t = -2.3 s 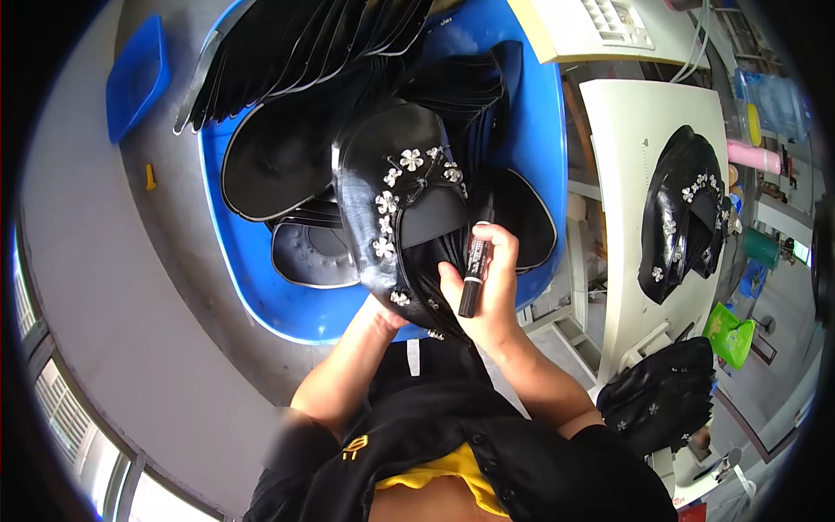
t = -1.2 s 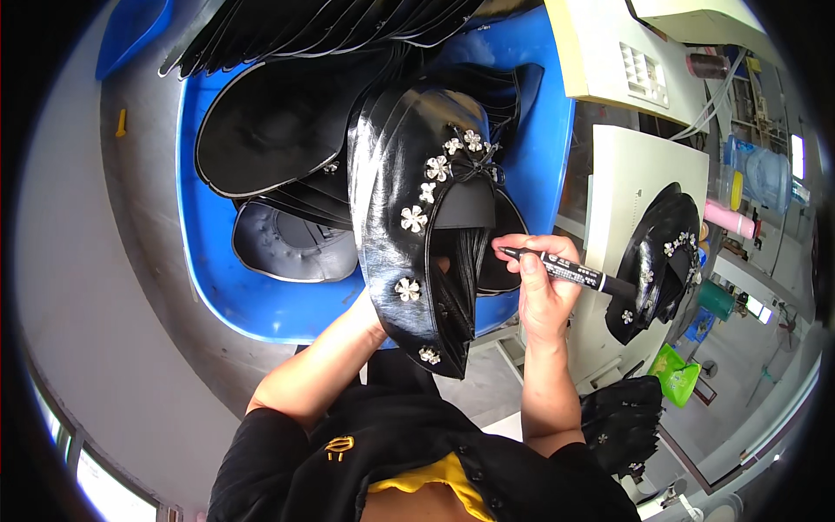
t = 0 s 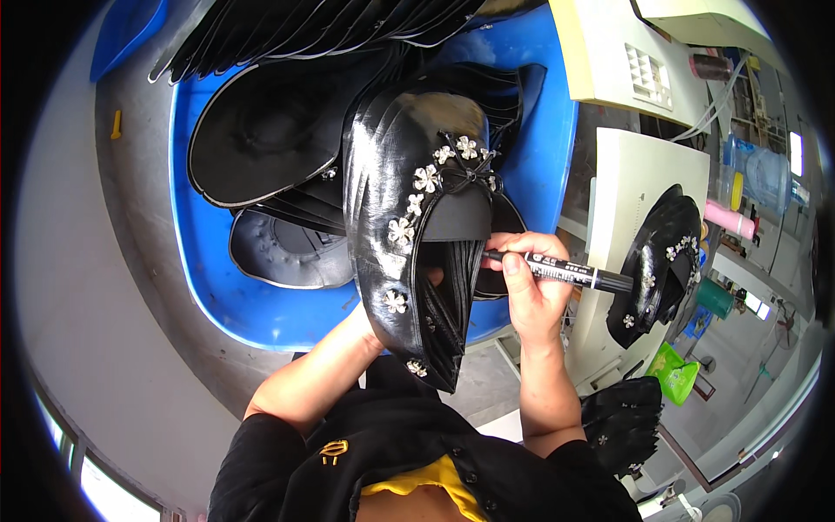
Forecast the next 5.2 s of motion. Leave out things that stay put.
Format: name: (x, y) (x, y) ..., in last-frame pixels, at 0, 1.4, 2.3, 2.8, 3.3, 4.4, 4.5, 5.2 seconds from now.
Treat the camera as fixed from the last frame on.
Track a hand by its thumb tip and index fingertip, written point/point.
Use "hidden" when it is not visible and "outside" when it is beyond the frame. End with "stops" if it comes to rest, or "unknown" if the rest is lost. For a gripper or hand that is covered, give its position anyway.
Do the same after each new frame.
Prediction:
black marker pen: (558, 270) (580, 197) (431, 350) outside outside (541, 484) (535, 502) (679, 317)
black marker cap: hidden hidden hidden (474, 448) hidden hidden hidden (558, 273)
stack of black flowered shoe uppers: (417, 228) (420, 208) (441, 188) outside (625, 518) (629, 458) stops
left hand: (448, 271)/(464, 242) (433, 249)/(454, 221) (391, 237)/(415, 240) (482, 463)/(486, 453) (601, 471)/(595, 458) (611, 465)/(621, 469) (622, 457)/(632, 457) (577, 282)/(577, 270)
right hand: (505, 257)/(513, 248) (538, 173)/(523, 143) (429, 320)/(462, 294) outside outside (568, 469)/(574, 477) (566, 487)/(573, 491) (654, 295)/(659, 285)

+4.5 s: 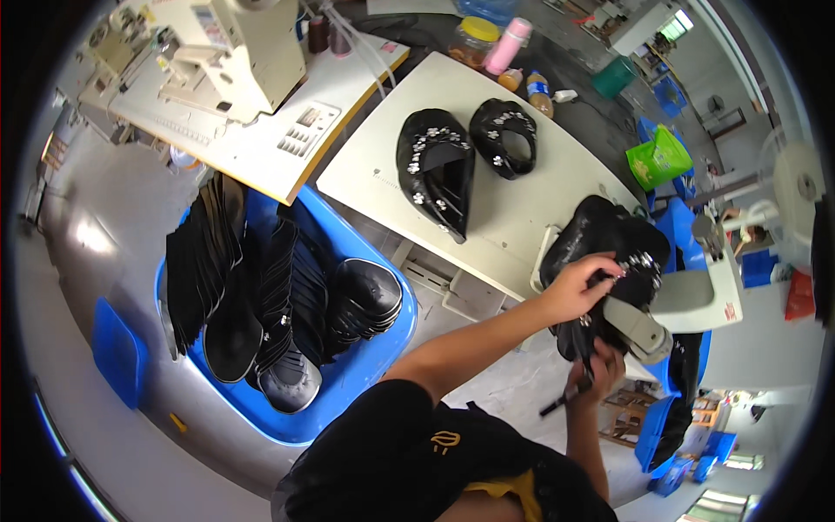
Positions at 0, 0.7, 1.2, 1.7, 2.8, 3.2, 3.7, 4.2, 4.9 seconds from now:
black marker pen: (564, 398) (515, 158) (489, 249) (505, 214) (475, 178) (473, 202) (486, 243) (701, 437) (656, 349)
black marker cap: hidden (397, 259) hidden hidden hidden hidden hidden hidden (650, 249)
stack of black flowered shoe uppers: (436, 170) (444, 179) (427, 227) (430, 233) (424, 232) (422, 234) (421, 263) (681, 373) (643, 318)
left hand: (610, 285)/(617, 273) (412, 249)/(407, 243) (437, 237)/(454, 230) (446, 262)/(450, 251) (444, 246)/(457, 237) (423, 274)/(423, 261) (374, 289)/(387, 278) (603, 387)/(623, 350) (665, 258)/(664, 247)
right hand: (582, 360)/(594, 357) (480, 179)/(481, 167) (474, 236)/(479, 208) (473, 201)/(478, 198) (454, 195)/(458, 177) (448, 212)/(456, 191) (456, 252)/(464, 235) (705, 395)/(724, 382) (654, 326)/(670, 318)

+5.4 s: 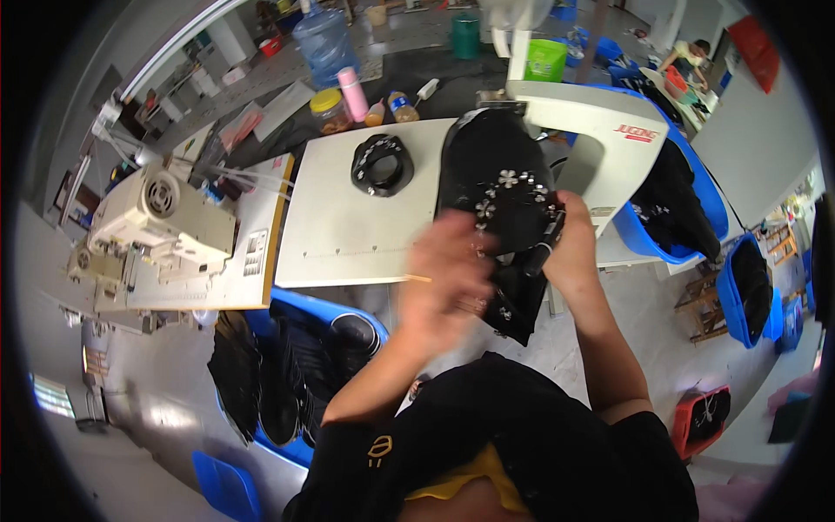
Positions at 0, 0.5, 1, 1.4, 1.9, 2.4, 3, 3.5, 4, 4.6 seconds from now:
black marker pen: (547, 240) (555, 204) (545, 222) (575, 224) (429, 348) (342, 399) (247, 275) (248, 267) stops
black marker cap: (453, 214) (470, 253) (484, 286) (476, 261) hidden hidden hidden hidden hidden hidden
stack of black flowered shoe uppers: (498, 215) (483, 210) (484, 209) (482, 207) (480, 216) (480, 216) (480, 216) (480, 216) (488, 198) (481, 180)
left hand: (478, 269)/(484, 251) (492, 255)/(497, 211) (498, 273)/(496, 252) (490, 253)/(486, 236) (445, 340)/(429, 331) (420, 376)/(411, 372) (250, 290)/(251, 294) (353, 246)/(343, 233) (475, 204)/(483, 190) (463, 134)/(471, 124)
right hand: (527, 228)/(556, 197) (533, 215)/(530, 182) (540, 205)/(551, 190) (572, 192)/(571, 171) (404, 362)/(425, 337) (343, 355)/(354, 365) (390, 334)/(383, 312) (526, 272)/(532, 256) (488, 274)/(521, 229) (536, 135)/(525, 127)

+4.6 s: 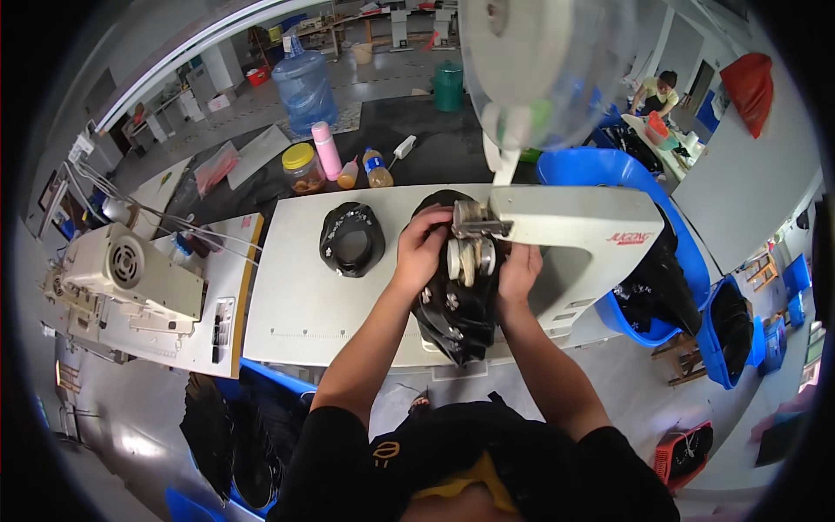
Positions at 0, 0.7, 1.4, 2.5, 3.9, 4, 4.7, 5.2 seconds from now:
stack of black flowered shoe uppers: (457, 281) (484, 286) (491, 289) (439, 284) (439, 269) stops
black flowered shoe upper: hidden hidden hidden hidden (481, 332) (487, 306) (449, 189) (350, 236)
left hand: (439, 228)/(449, 217) (452, 272)/(461, 249) (458, 258)/(460, 248) (392, 288)/(391, 283) (464, 300)/(456, 289) (458, 283)/(451, 265) (452, 167)/(439, 166) (367, 284)/(369, 278)
right hand: (520, 232)/(509, 221) (553, 256)/(553, 255) (545, 262)/(551, 246) (496, 253)/(493, 243) (508, 289)/(522, 285) (509, 287)/(519, 279) (522, 193)/(512, 182) (526, 300)/(525, 287)

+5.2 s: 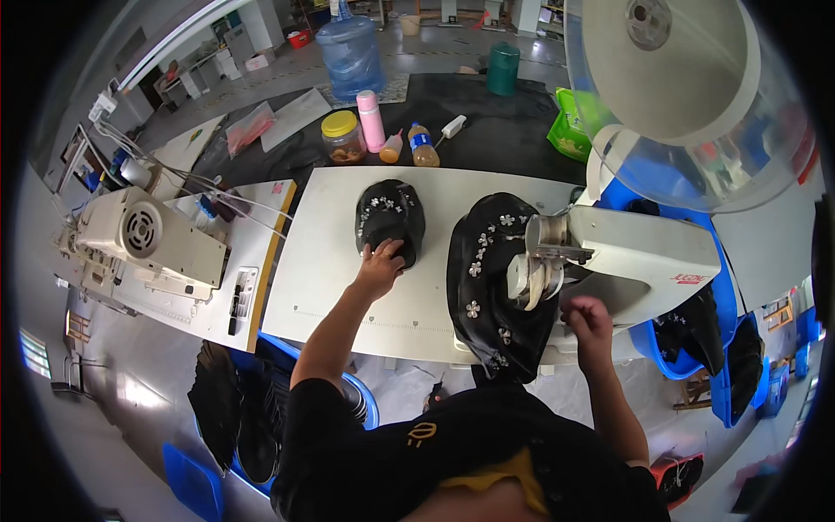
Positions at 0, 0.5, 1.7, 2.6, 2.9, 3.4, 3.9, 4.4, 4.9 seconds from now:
black flowered shoe upper: (390, 219) (430, 240) (430, 240) hidden hidden hidden hidden hidden hidden
black flowered shoe upper: hidden (525, 335) (481, 186) (383, 206) (382, 208) (394, 212) stops
black flowered shoe upper: hidden hidden hidden hidden hidden (515, 344) (532, 334) (560, 328) (540, 335)
left hand: (401, 269)/(403, 262) (477, 329)/(478, 305) (438, 170)/(461, 156) (389, 241)/(400, 235) (385, 247)/(389, 238) (520, 354)/(538, 330) (501, 363)/(511, 328) (522, 326)/(507, 308) (500, 363)/(498, 338)
right hand: (569, 314)/(570, 301) (544, 338)/(557, 324) (573, 234)/(566, 226) (554, 321)/(557, 315) (549, 328)/(558, 313) (548, 334)/(554, 316) (546, 340)/(556, 326) (570, 310)/(572, 308) (541, 349)/(551, 333)

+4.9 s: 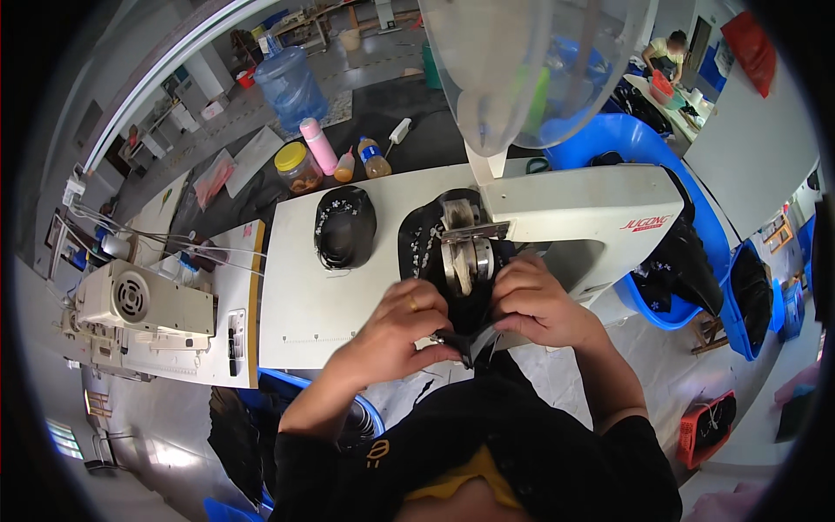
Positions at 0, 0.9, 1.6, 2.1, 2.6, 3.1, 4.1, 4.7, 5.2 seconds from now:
black flowered shoe upper: (472, 320) (470, 291) (437, 181) (323, 199) (339, 231) (339, 238) (339, 238) (339, 238) hidden
black flowered shoe upper: hidden hidden hidden hidden hidden (468, 318) (469, 295) (400, 170) (341, 228)
left hand: (456, 354)/(446, 330) (442, 266)/(419, 242) (434, 172)/(439, 160) (352, 244)/(357, 234) (354, 286)/(353, 245) (454, 339)/(455, 308) (439, 251)/(426, 232) (389, 183)/(384, 154) (353, 268)/(356, 247)
right hand: (499, 332)/(504, 314) (521, 241)/(511, 228) (483, 146)/(483, 140) (544, 206)/(532, 198) (507, 310)/(503, 282) (486, 323)/(493, 298) (526, 237)/(518, 211) (462, 142)/(457, 133) (521, 243)/(519, 232)

